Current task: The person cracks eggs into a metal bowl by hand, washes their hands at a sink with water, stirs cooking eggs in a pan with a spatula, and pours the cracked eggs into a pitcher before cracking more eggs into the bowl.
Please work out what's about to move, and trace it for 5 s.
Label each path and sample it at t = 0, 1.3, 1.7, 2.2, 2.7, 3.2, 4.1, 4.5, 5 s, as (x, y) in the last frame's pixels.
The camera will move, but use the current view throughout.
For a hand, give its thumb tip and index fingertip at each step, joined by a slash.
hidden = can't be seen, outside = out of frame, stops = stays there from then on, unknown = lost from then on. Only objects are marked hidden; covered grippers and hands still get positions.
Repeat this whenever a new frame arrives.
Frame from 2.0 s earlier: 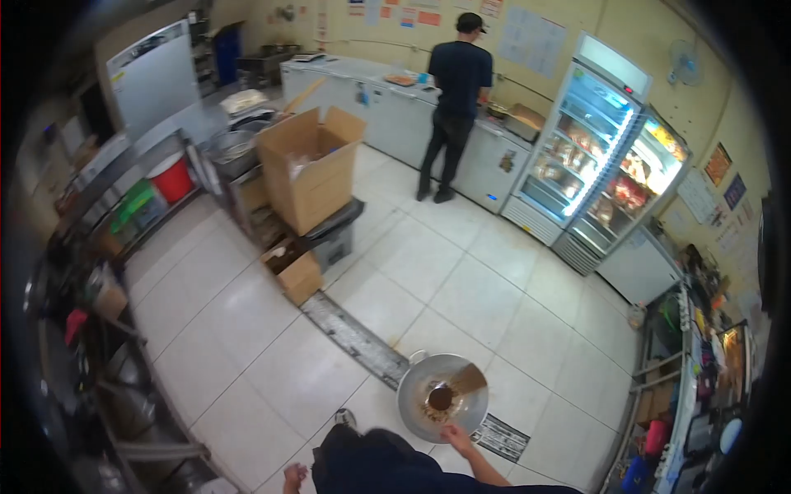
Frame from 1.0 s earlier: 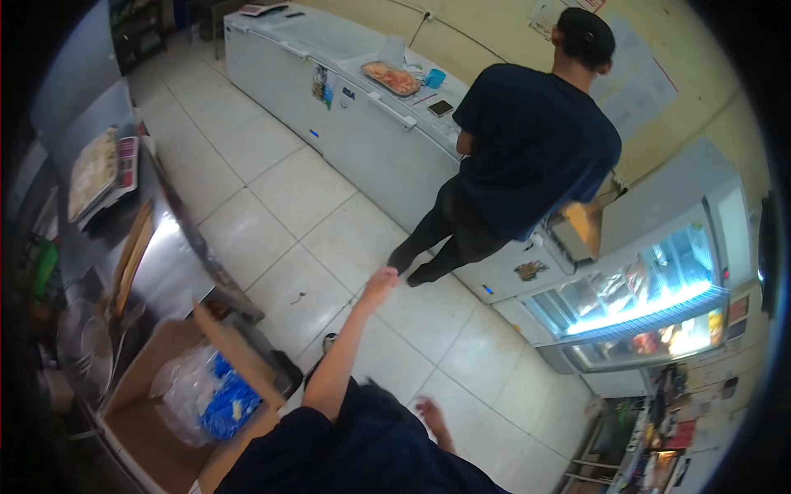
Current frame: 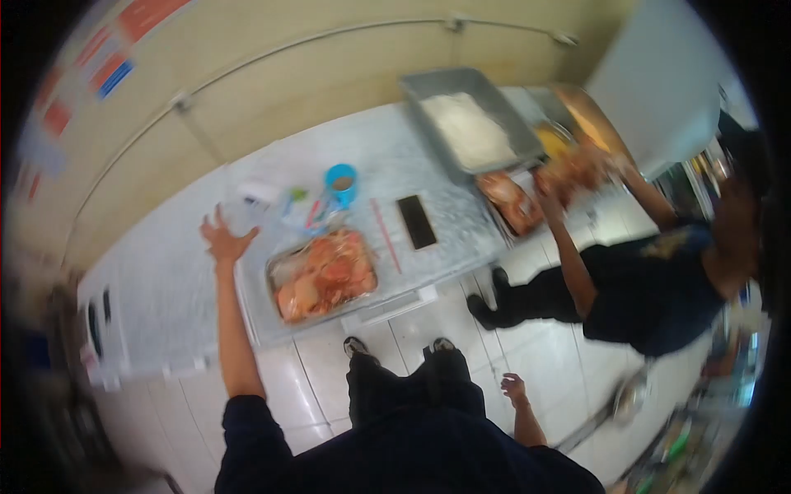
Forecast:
clear plastic pitcher: (235, 219) (623, 403) (665, 429) (654, 486) outside outside (672, 475) (646, 489) (628, 488)
left hand: (257, 236)/(219, 209) (631, 410)/(643, 378) (678, 423)/(681, 410) (664, 455)/(667, 449) (658, 456)/(655, 456) (662, 478)/(656, 478) outside outside outside
right hand: (500, 386)/(500, 377) (587, 442)/(585, 437) (655, 451)/(653, 452) (661, 483)/(660, 483) outside outside (674, 478)/(674, 477) (652, 489)/(653, 489) (634, 492)/(636, 490)

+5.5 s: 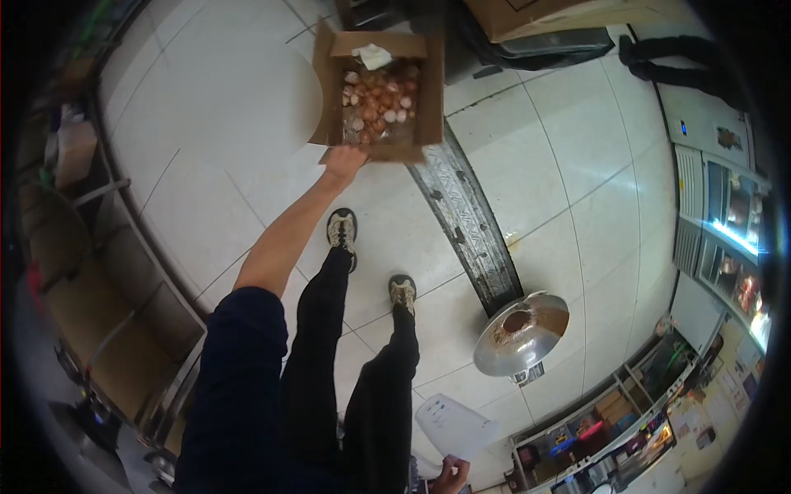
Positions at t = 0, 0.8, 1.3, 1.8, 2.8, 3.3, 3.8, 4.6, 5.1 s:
clear plastic pitcher: (455, 427) (368, 456) outside (189, 484) (177, 484) stops
small cardboard box of eggshells: (377, 96) (248, 358) stops
steel mixing bowl: (161, 467) (161, 467) (161, 467) (161, 467) outside stops
left hand: (355, 158)/(359, 156) (292, 408)/(286, 397) outside outside outside outside outside outside outside
right hand: (443, 462)/(447, 463) (399, 466)/(404, 461) outside outside (214, 491)/(214, 480) outside outside outside outside

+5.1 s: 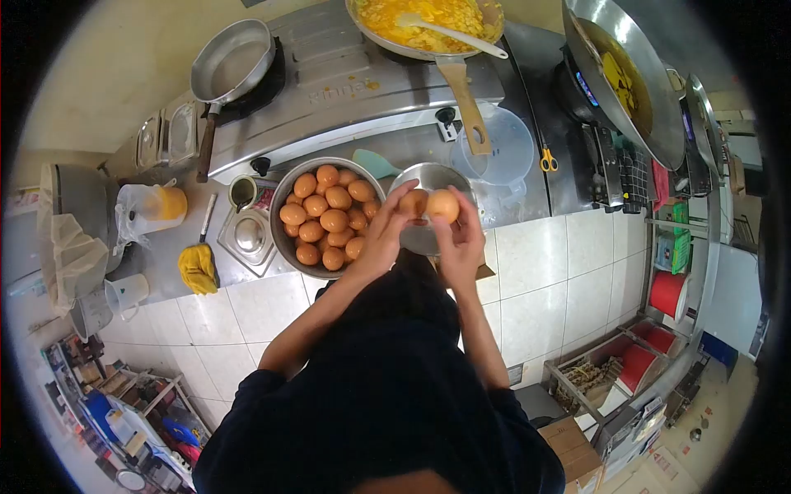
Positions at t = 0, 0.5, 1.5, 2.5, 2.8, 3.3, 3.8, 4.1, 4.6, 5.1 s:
brown egg: (413, 204) (434, 200) hidden hidden hidden hidden hidden hidden hidden hidden
brown egg: (442, 206) (459, 208) (487, 275) hidden hidden hidden hidden hidden hidden hidden
eggshell half, white inside: hidden hidden hidden hidden hidden (388, 245) (376, 231) (373, 244) (433, 264) hidden
left hand: (406, 201)/(416, 181) (432, 214)/(444, 177) (355, 227)/(359, 208) (351, 230)/(348, 211) (349, 235)/(344, 213) (370, 279)/(367, 272) (379, 232)/(373, 227) (373, 241)/(369, 240) (431, 263)/(432, 257) (376, 324)/(383, 318)
right hand: (426, 217)/(449, 192) (440, 214)/(442, 189) (476, 279)/(491, 269) (361, 206)/(370, 191) (424, 261)/(436, 244) (377, 311)/(385, 311) (390, 283)/(396, 280) (396, 281)/(404, 279) (433, 303)/(446, 303) (412, 352)/(427, 345)

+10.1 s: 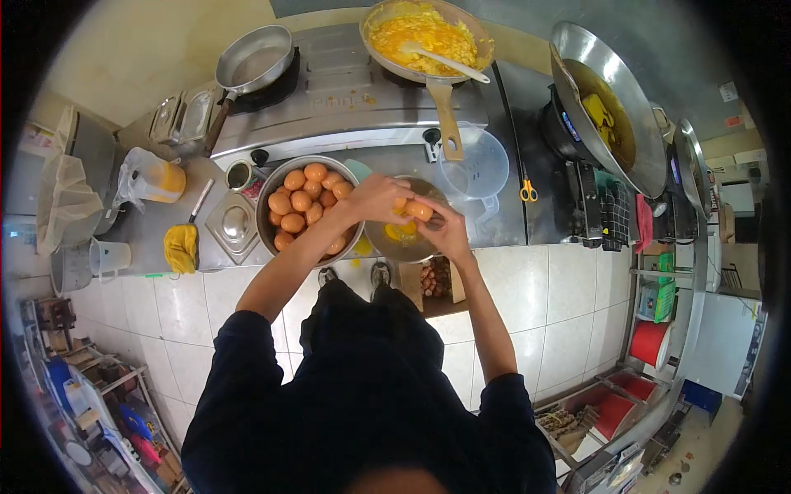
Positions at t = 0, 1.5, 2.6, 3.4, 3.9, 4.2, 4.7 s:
brown egg: hidden hidden hidden hidden (294, 221) (280, 220) (270, 218)
left hand: (410, 221)/(412, 200) (404, 196)/(398, 201) (305, 225)/(295, 205) (300, 231)/(289, 222) (294, 230)/(289, 218) (295, 219)/(289, 212) (276, 217)/(276, 206)
right hand: (418, 221)/(418, 195) (428, 213)/(436, 196) (480, 292)/(503, 279) (384, 431)/(373, 448) (324, 209)/(324, 204) (323, 205)/(323, 204) (310, 221)/(314, 198)

